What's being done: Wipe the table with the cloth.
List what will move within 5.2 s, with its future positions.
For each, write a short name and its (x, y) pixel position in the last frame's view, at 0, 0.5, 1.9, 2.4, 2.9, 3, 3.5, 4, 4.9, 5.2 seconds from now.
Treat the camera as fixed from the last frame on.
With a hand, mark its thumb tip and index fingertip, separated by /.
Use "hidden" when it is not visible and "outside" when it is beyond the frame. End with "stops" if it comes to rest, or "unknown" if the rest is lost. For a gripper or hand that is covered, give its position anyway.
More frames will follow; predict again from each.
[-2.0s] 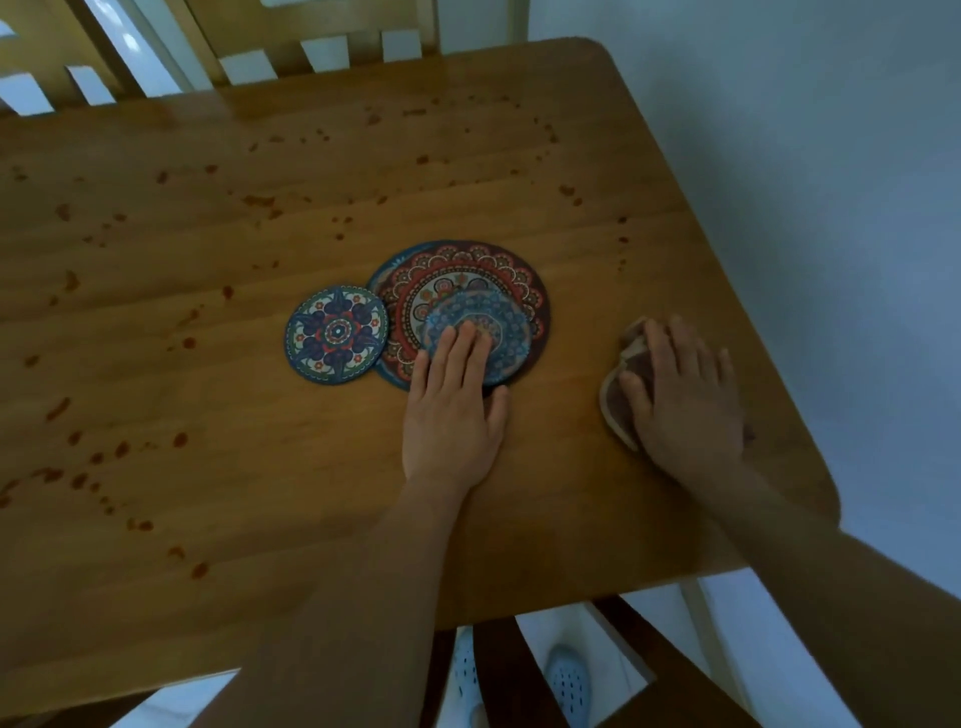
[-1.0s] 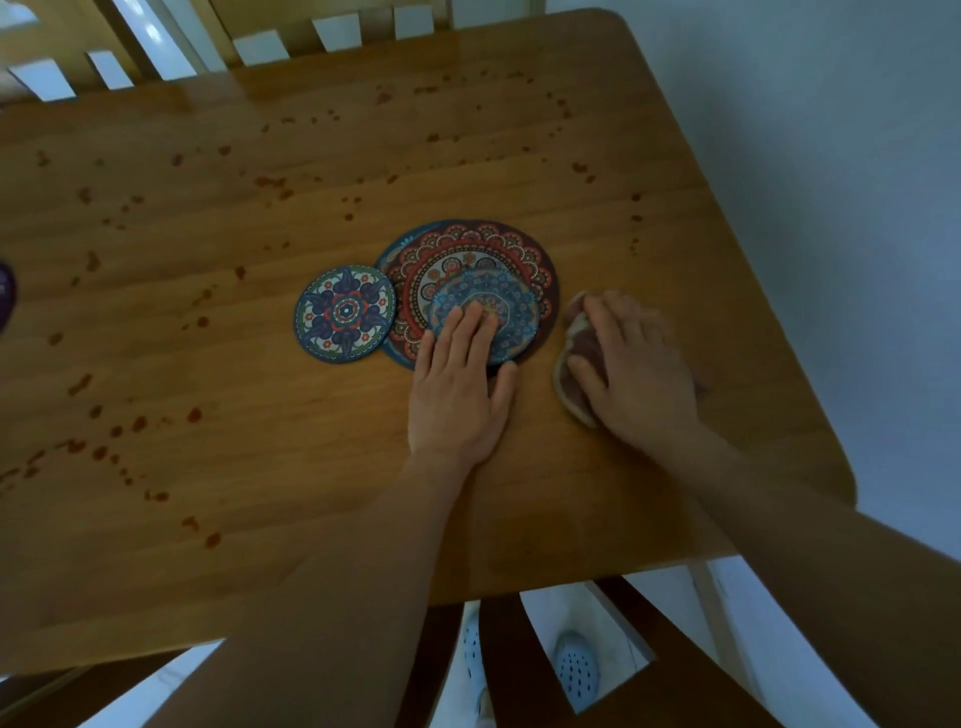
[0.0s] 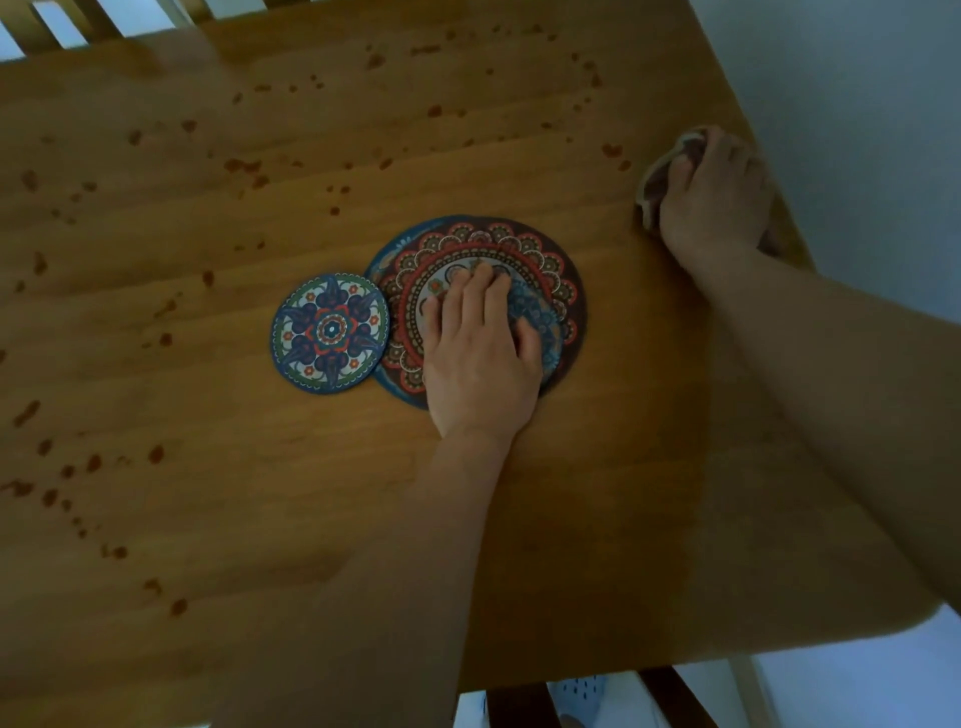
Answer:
brown cloth with tan trim: (688, 192) (616, 235) (655, 393) (687, 459) (382, 491) (363, 474) (338, 497) (190, 593) outside outside
left hand: (518, 315)/(497, 279) (521, 316)/(499, 279) (523, 317)/(498, 277) (404, 454)/(384, 396) (361, 482)/(348, 428) (344, 479)/(334, 428) (274, 485)/(302, 437) outside outside outside
right hand: (690, 157)/(714, 134) (593, 224)/(583, 188) (628, 401)/(643, 347) (642, 490)/(679, 398) (366, 538)/(354, 453) (344, 511)/(321, 446) (302, 541)/(297, 448) (151, 694)/(166, 530) (4, 454)/outside outside

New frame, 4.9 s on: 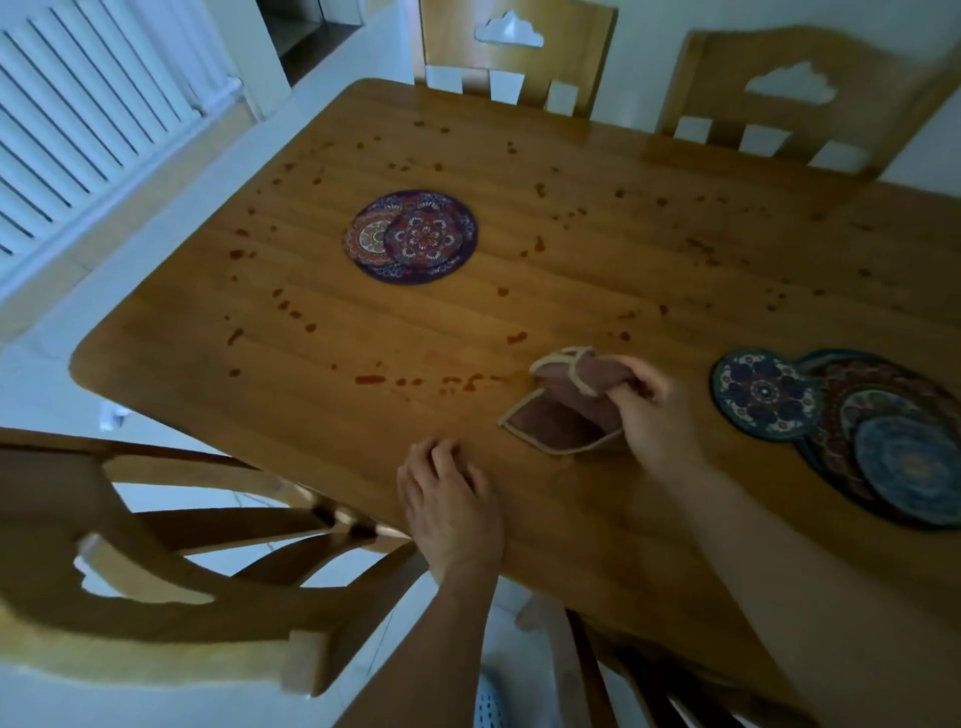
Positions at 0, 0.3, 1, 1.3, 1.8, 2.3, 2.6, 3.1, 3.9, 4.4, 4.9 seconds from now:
brown cloth with tan trim: (571, 401) (624, 347) (627, 335) (620, 314) (658, 346) (577, 391) (557, 427) (555, 428) (558, 430) (637, 349) (510, 363)
left hand: (469, 465)/(455, 446) (513, 354)/(529, 361) (493, 275)/(516, 280) (480, 229)/(505, 243) (446, 264)/(482, 277) (468, 285)/(484, 292) (460, 417)/(481, 433) (409, 407)/(431, 429) (435, 427)/(420, 419) (434, 428)/(417, 418) (434, 411)/(414, 411)
right hand: (603, 372)/(591, 360) (670, 287)/(637, 280) (764, 263)/(727, 239) (786, 223)/(782, 214) (867, 198)/(854, 256) (690, 283)/(700, 262) (689, 375)/(671, 391) (646, 374)/(660, 384) (518, 429)/(566, 391) (634, 331)/(664, 308) (478, 364)/(500, 317)

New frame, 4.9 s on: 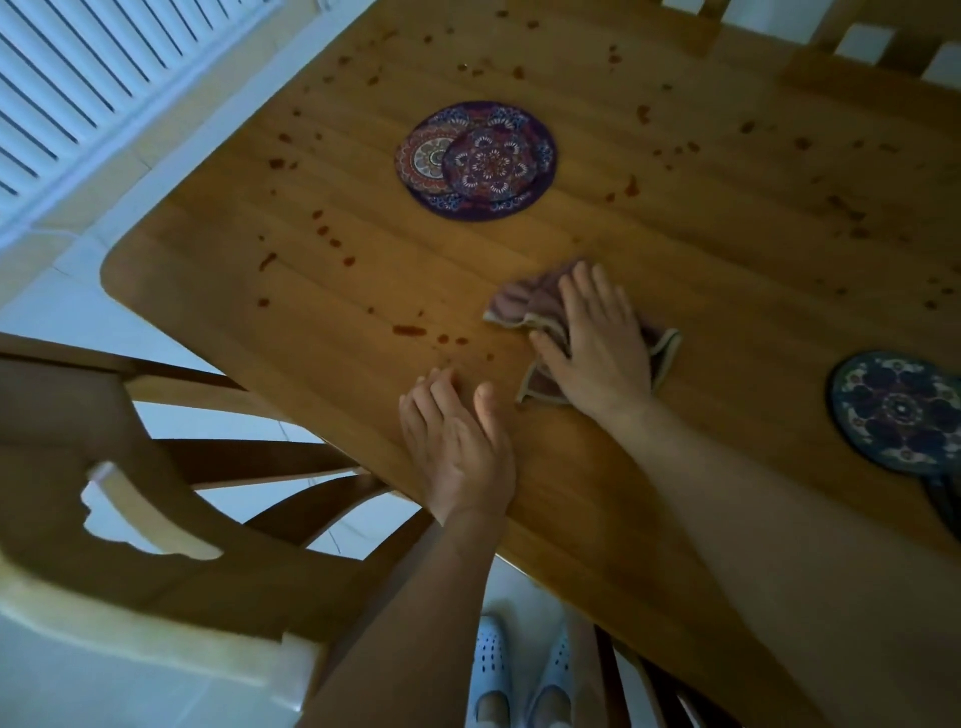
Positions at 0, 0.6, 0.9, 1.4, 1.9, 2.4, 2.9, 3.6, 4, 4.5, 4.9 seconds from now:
brown cloth with tan trim: (574, 333) (651, 403) (661, 343) (516, 372) (647, 340) (745, 512) (729, 349) (686, 410) (620, 324) (599, 277) (664, 308)
left hand: (477, 382)/(454, 375) (414, 376)/(402, 361) (422, 377)/(402, 369) (427, 377)/(407, 368) (442, 378)/(403, 365) (571, 419)/(554, 372) (592, 418)/(571, 361) (584, 415)/(564, 377) (567, 348)/(570, 331) (621, 255)/(574, 214) (704, 313)/(679, 256)
right hand: (535, 329)/(570, 275) (674, 350)/(680, 308) (630, 346)/(654, 318) (490, 408)/(509, 355) (606, 348)/(643, 309) (722, 559)/(727, 486) (672, 361)/(724, 321) (675, 449)/(673, 394) (600, 325)/(621, 297) (719, 352)/(750, 332) (711, 353)/(745, 335)

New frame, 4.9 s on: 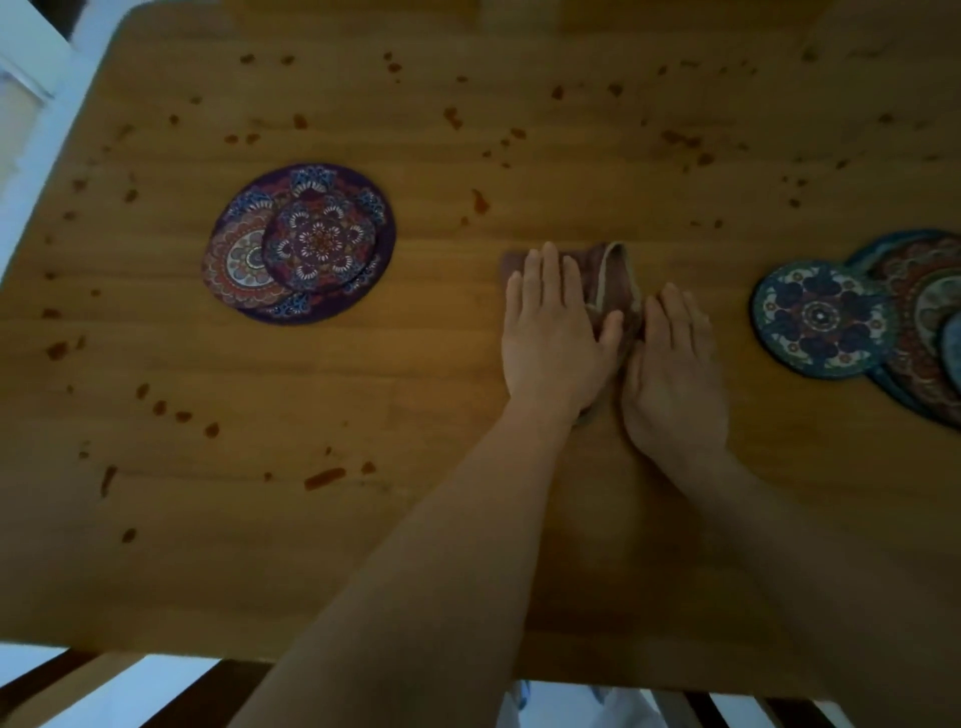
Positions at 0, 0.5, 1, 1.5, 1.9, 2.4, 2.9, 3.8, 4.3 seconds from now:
brown cloth with tan trim: (574, 315) (478, 366) (518, 439) (311, 429) (397, 435) (295, 515) (221, 411) (256, 454) (304, 447)
left hand: (614, 308)/(562, 255) (500, 350)/(478, 302) (565, 448)/(547, 388) (343, 408)/(300, 371) (440, 421)/(399, 371) (327, 498)/(289, 437) (249, 386)/(195, 357) (280, 436)/(245, 381) (342, 438)/(310, 384)
right hand: (640, 345)/(659, 306) (644, 339)/(660, 301) (597, 348)/(619, 300) (597, 349)/(621, 303) (595, 353)/(619, 302) (508, 367)/(523, 311) (456, 389)/(482, 331) stops

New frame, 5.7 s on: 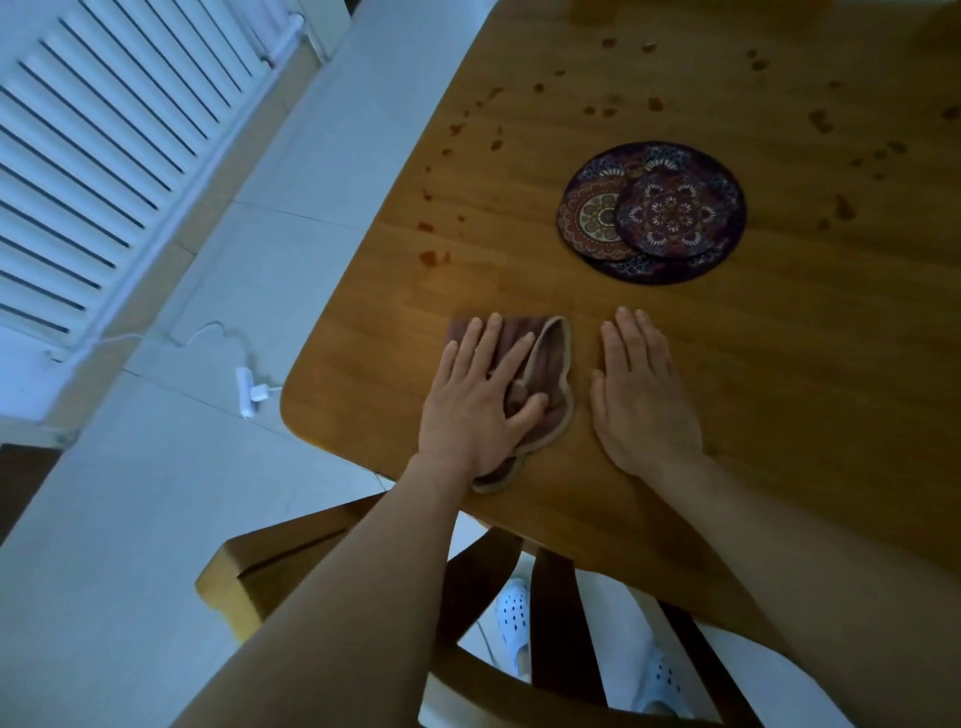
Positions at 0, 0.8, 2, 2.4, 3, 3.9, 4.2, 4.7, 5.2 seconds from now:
brown cloth with tan trim: (508, 390) (447, 245) (537, 404) (596, 362) (764, 174) (675, 409) (610, 402) (565, 371) (434, 273)
left hand: (540, 393)/(526, 332) (465, 225)/(431, 192) (498, 301)/(561, 337) (533, 186)/(568, 256) outside/(559, 112) (513, 313)/(479, 317) (427, 328)/(420, 332) (393, 346)/(365, 319) (387, 342)/(367, 321)
right hand: (599, 368)/(615, 323) (597, 370)/(616, 328) (560, 394)/(554, 354) (736, 301)/(727, 309) outside (809, 399)/(847, 405) (618, 370)/(638, 382) (524, 398)/(530, 336) (393, 292)/(404, 242)

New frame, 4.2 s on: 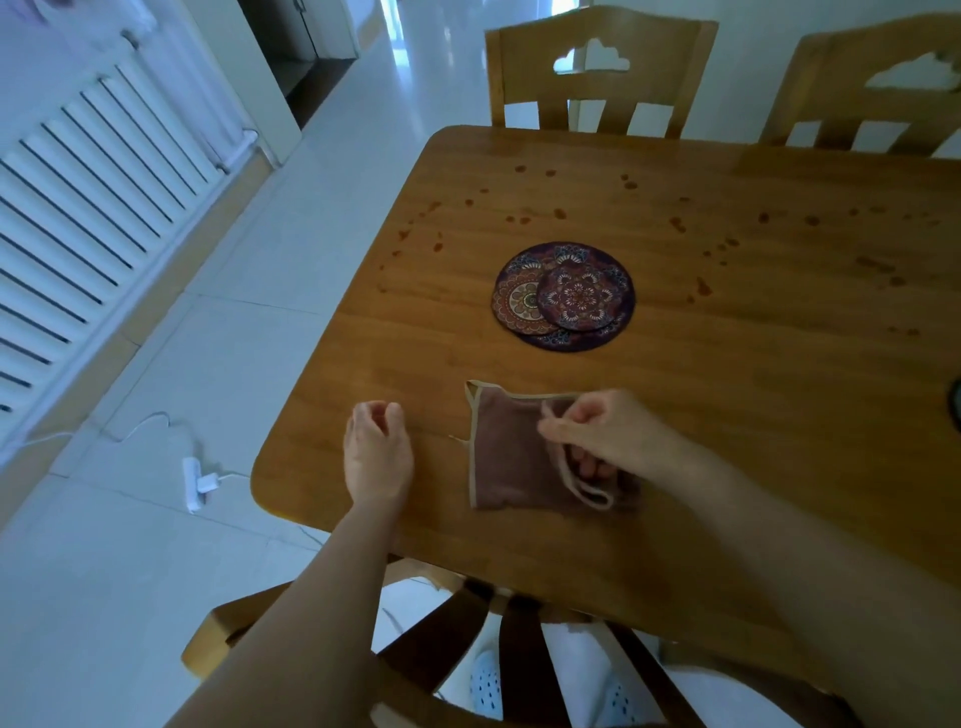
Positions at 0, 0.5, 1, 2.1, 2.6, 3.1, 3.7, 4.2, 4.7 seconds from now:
brown cloth with tan trim: (544, 450) (507, 429) (391, 354) (407, 417) (552, 463) (756, 451) (757, 375) (728, 501) outside
left hand: (388, 401)/(381, 405) (358, 420)/(330, 397) (352, 416)/(332, 399) (359, 418)/(341, 391) (414, 414)/(377, 401) (625, 408)/(599, 371) (622, 410)/(597, 372) (620, 423)/(599, 381) (605, 459)/(592, 412)
right hand: (546, 423)/(564, 432) (475, 454)/(477, 402) (355, 372)/(363, 329) (370, 438)/(372, 392) (515, 482)/(521, 427) (710, 456)/(730, 407) (711, 358)/(755, 338) (682, 506)/(703, 452) (904, 553)/outside

